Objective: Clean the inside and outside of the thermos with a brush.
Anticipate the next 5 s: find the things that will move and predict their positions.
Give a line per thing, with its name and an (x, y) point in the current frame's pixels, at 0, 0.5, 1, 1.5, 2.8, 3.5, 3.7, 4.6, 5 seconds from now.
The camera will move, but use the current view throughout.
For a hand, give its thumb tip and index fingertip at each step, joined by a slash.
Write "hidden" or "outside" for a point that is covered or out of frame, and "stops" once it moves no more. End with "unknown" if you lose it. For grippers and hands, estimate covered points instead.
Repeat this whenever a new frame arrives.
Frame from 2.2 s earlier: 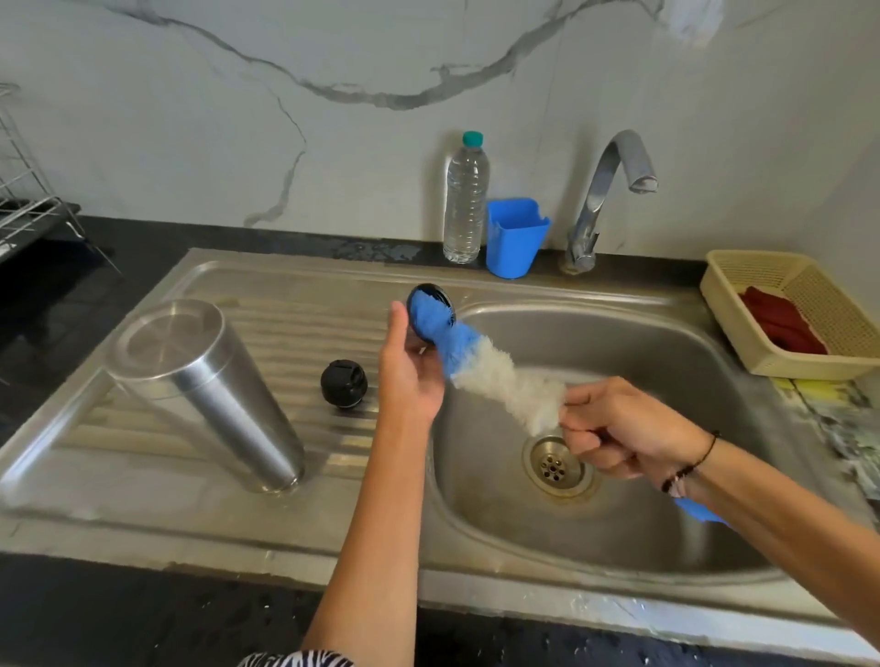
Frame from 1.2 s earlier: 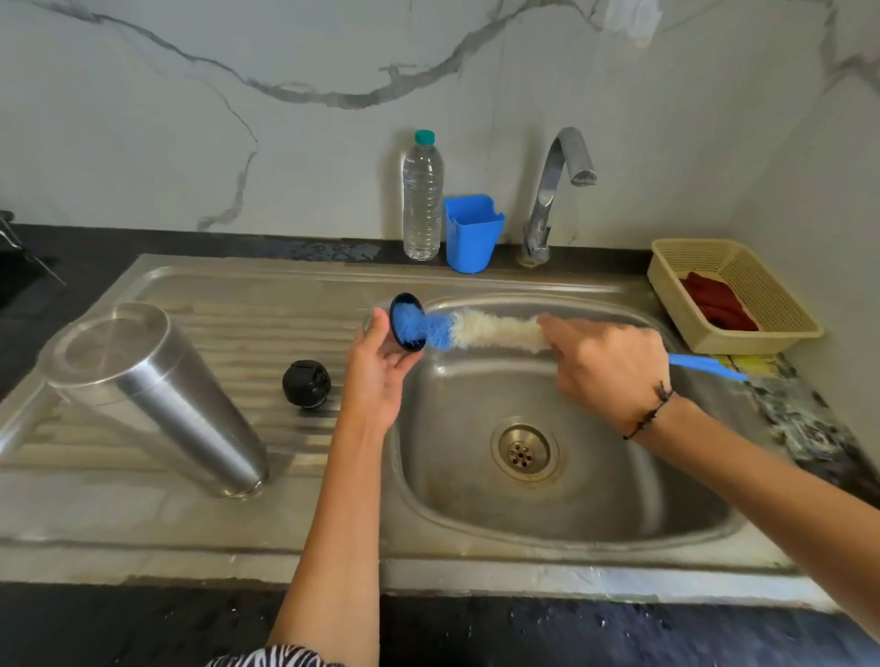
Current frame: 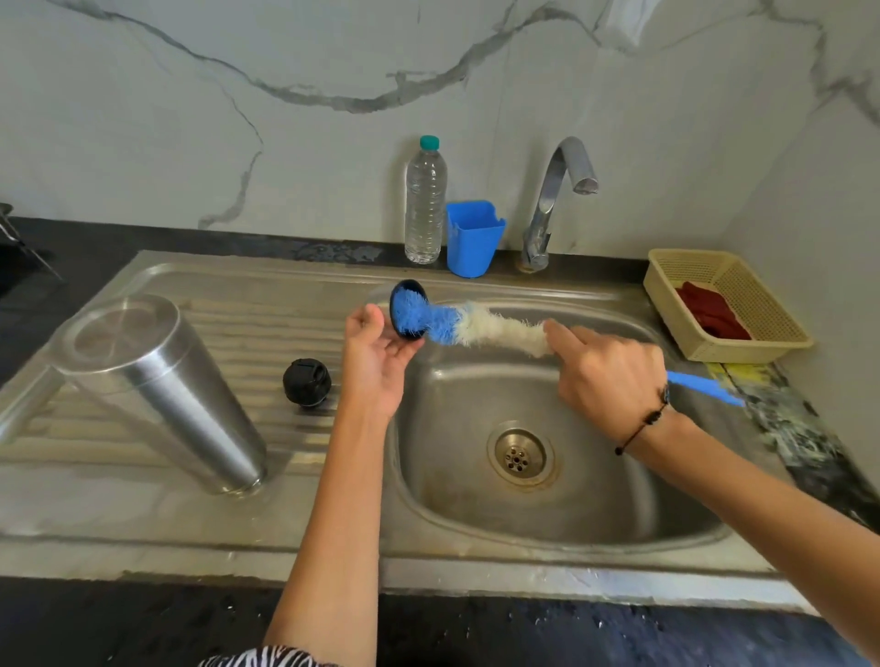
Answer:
blue and white bottle brush: (529, 337) (530, 345) (529, 364) (520, 366) (511, 407) (523, 391) (533, 376) (527, 395) (581, 349)
steel cup-shaped thermos lid: (399, 311) (400, 322) (414, 345) (411, 349) (395, 324) (403, 321) (406, 321) (378, 320) (379, 322)
left hand: (381, 307)/(385, 311) (385, 319)/(385, 320) (383, 313)/(401, 328) (392, 331)/(405, 343) (383, 324)/(405, 318) (387, 303)/(408, 309) (397, 308)/(414, 310) (372, 314)/(385, 311) (373, 316)/(375, 311)
right hand: (568, 357)/(555, 354) (577, 368)/(559, 350) (580, 383)/(561, 370) (578, 385)/(556, 368) (527, 426)/(552, 433) (551, 407)/(570, 410) (569, 394)/(556, 405) (554, 416)/(569, 416) (604, 358)/(570, 339)

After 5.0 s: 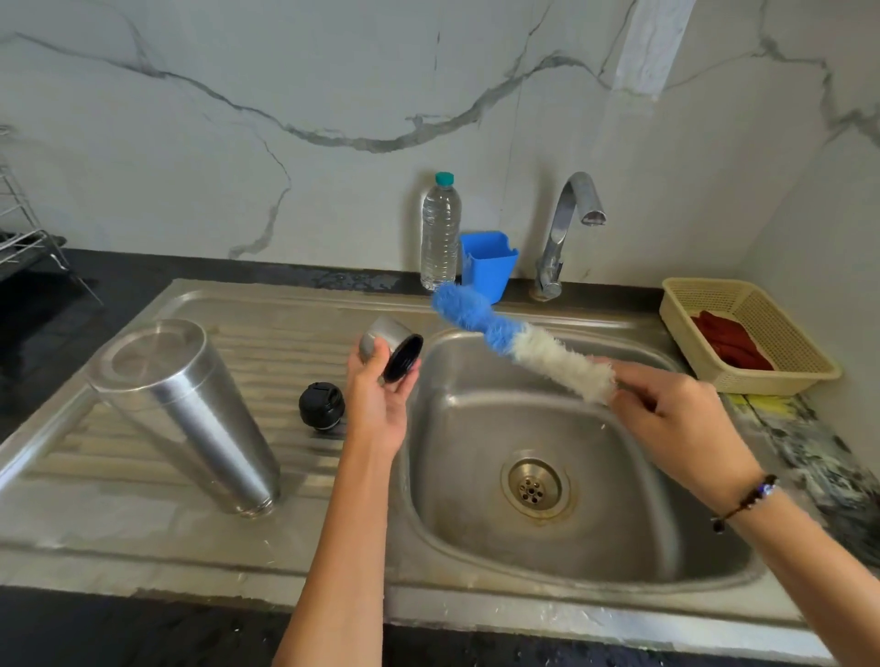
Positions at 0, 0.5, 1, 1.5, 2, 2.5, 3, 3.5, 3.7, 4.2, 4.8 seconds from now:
blue and white bottle brush: (588, 377) (505, 404) (500, 425) (499, 414) (508, 424) (508, 405) (505, 395) (505, 419) (508, 397) (512, 417) (525, 407)
steel cup-shaped thermos lid: (392, 348) (398, 360) (391, 369) (401, 359) (393, 360) (407, 351) (408, 359) (391, 355) (401, 352) (400, 359) (415, 347)
left hand: (386, 342)/(388, 337) (385, 345)/(398, 337) (385, 355)/(398, 346) (384, 333)/(407, 332) (389, 348)/(400, 343) (389, 345)/(412, 336) (394, 338)/(411, 338) (375, 335)/(397, 335) (381, 343)/(404, 336) (382, 332)/(407, 338) (392, 335)/(417, 331)
right hand: (612, 386)/(577, 367) (552, 440)/(519, 387) (540, 462)/(505, 423) (532, 463)/(498, 415) (545, 439)/(512, 389) (541, 429)/(510, 379) (537, 413)/(503, 386) (540, 437)/(505, 416) (540, 414)/(502, 394) (549, 439)/(512, 411) (554, 436)/(538, 423)

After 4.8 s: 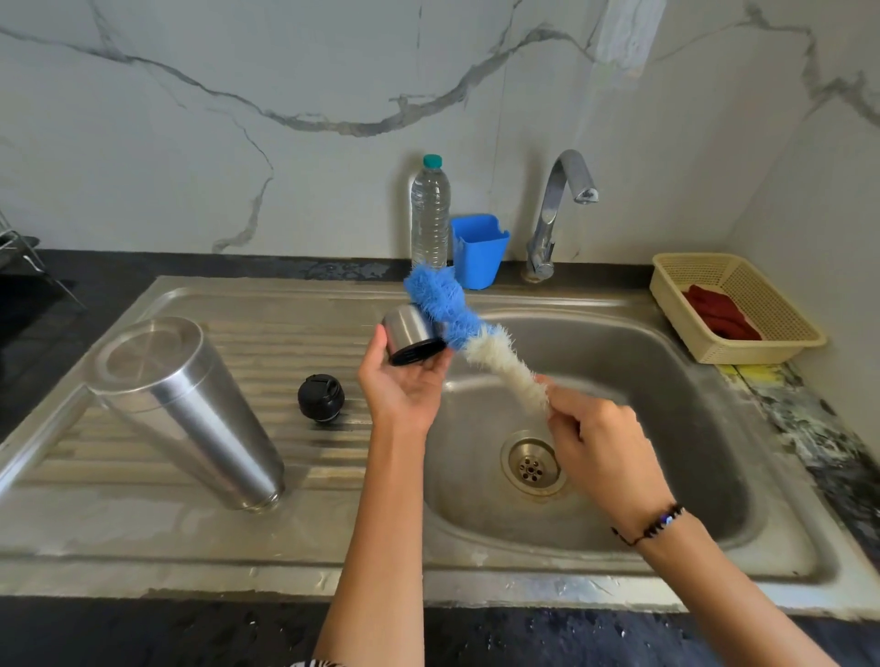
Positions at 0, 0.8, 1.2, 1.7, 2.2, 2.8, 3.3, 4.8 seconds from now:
blue and white bottle brush: (527, 388) (523, 405) (531, 416) (522, 407) (526, 416) (506, 414) (510, 397) (512, 409)
steel cup-shaped thermos lid: (413, 334) (416, 346) (401, 335) (409, 339) (396, 342) (390, 367) (420, 360) (384, 353)
left hand: (389, 323)/(413, 318) (403, 322)/(418, 329) (388, 324)/(409, 323) (376, 324)/(417, 335) (380, 333)/(406, 336) (383, 346)/(394, 345) (406, 335)/(420, 328) (371, 336)/(383, 337)
right hand: (556, 415)/(541, 403) (555, 434)/(519, 406) (561, 447)/(530, 430) (550, 441)/(531, 420) (549, 452)/(537, 453) (536, 438)/(503, 390) (540, 422)/(504, 382) (538, 434)/(516, 401)

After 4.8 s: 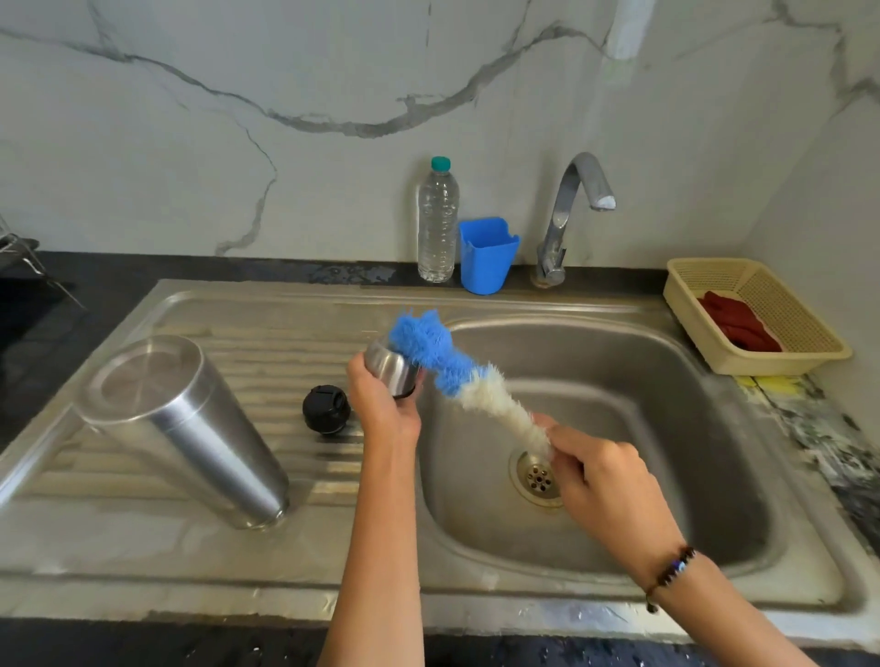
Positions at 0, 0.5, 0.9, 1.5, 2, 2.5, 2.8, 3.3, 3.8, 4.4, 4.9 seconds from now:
blue and white bottle brush: (525, 428) (524, 388) (511, 368) (499, 353) (515, 217) (546, 156) (532, 154) (527, 177) (519, 199) (528, 191) (528, 191)
steel cup-shaped thermos lid: (392, 367) (409, 346) (394, 328) (394, 344) (379, 351) stops
left hand: (377, 347)/(390, 348) (388, 317)/(408, 326) (392, 308)/(394, 325) (410, 348)/(379, 324) (419, 316)/(370, 278) (455, 277)/(439, 241) (468, 277)/(452, 240) (480, 290)/(459, 250) (481, 296)/(459, 260) (460, 296)/(425, 262) (7, 355)/(34, 373)
right hand: (553, 454)/(530, 419) (549, 415)/(516, 395) (542, 392)/(508, 364) (529, 355)/(502, 324) (565, 211)/(547, 206) (561, 114)/(562, 131) (558, 106)/(558, 112) (540, 124)/(544, 124) (542, 152)/(541, 158) (481, 227)/(456, 216) (310, 445)/(287, 388)

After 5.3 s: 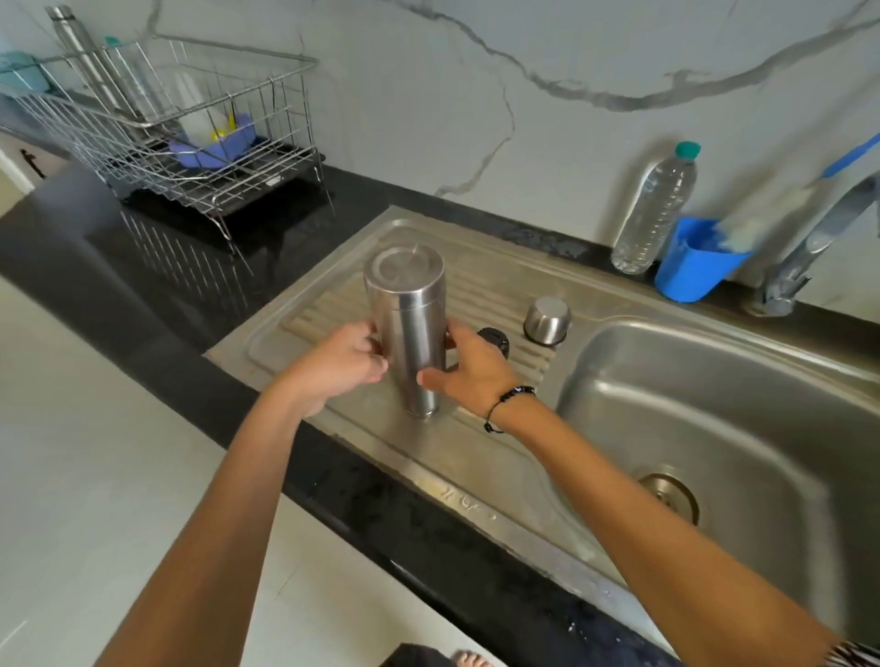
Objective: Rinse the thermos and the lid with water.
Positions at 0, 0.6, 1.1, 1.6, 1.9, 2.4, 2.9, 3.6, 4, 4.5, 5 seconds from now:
stainless steel thermos: (411, 330) (635, 336) (720, 384) (716, 404) (717, 408) (741, 397) (748, 370) (737, 377) (757, 375) (726, 396) (732, 357)
chrome faucet handle: (781, 294) (781, 294) (791, 295) (779, 293) (776, 293) (800, 282) stops
left hand: (387, 369)/(400, 337) (643, 267)/(659, 308) (734, 360)/(730, 373) (726, 392)/(724, 394) (736, 401)/(731, 397) (749, 426)/(727, 373) (748, 396)/(745, 347) (717, 424)/(703, 362) (711, 418)/(703, 361) (738, 395)/(723, 365) (805, 355)/(778, 343)
right hand: (417, 373)/(428, 326) (685, 331)/(701, 277) (811, 304)/(818, 291) (791, 278)/(792, 291) (779, 282)/(784, 288) (742, 343)/(770, 327) (753, 333)/(795, 311) (741, 334)/(784, 309) (758, 343)/(806, 327) (800, 386)/(785, 404) (802, 392)/(745, 397)

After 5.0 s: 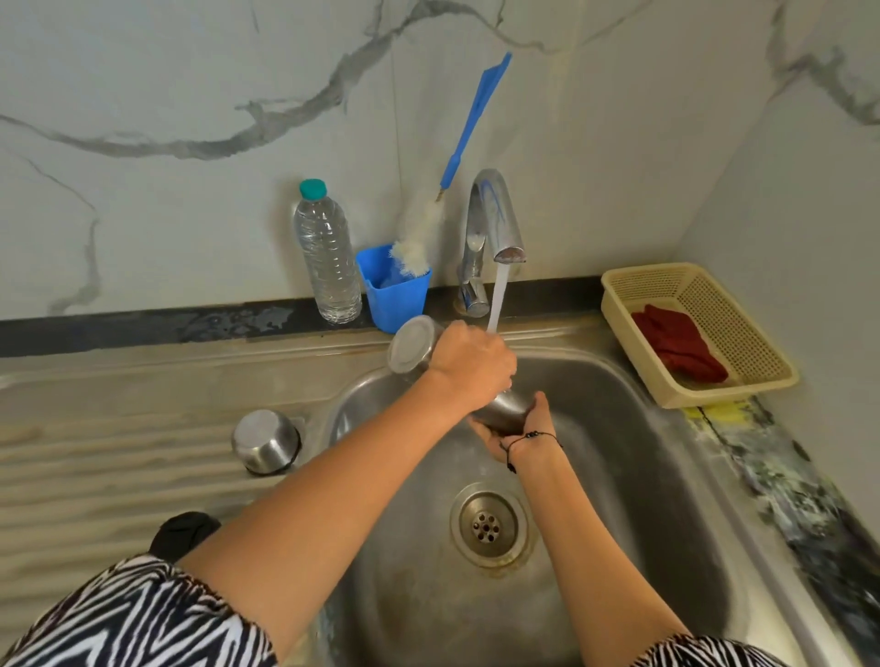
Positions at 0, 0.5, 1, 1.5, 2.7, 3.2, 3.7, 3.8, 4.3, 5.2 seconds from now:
stainless steel thermos: (465, 377) (475, 431) (475, 406) (470, 432) (498, 387) (506, 383) (521, 365) (529, 369) (509, 384) (496, 414)
left hand: (510, 360)/(489, 353) (474, 440)/(464, 420) (465, 423)/(453, 382) (471, 430)/(443, 395) (505, 365)/(473, 315) (535, 345)/(513, 294) (538, 325)/(535, 272) (541, 298)/(534, 250) (517, 306)/(492, 248) (507, 290)/(470, 252)
right hand: (527, 379)/(493, 402) (455, 372)/(473, 350) (452, 362)/(476, 330) (543, 399)/(519, 415) (523, 363)/(474, 370) (524, 354)/(488, 368) (544, 340)/(501, 350) (556, 338)/(508, 355) (536, 341)/(486, 365) (521, 356)/(475, 382)

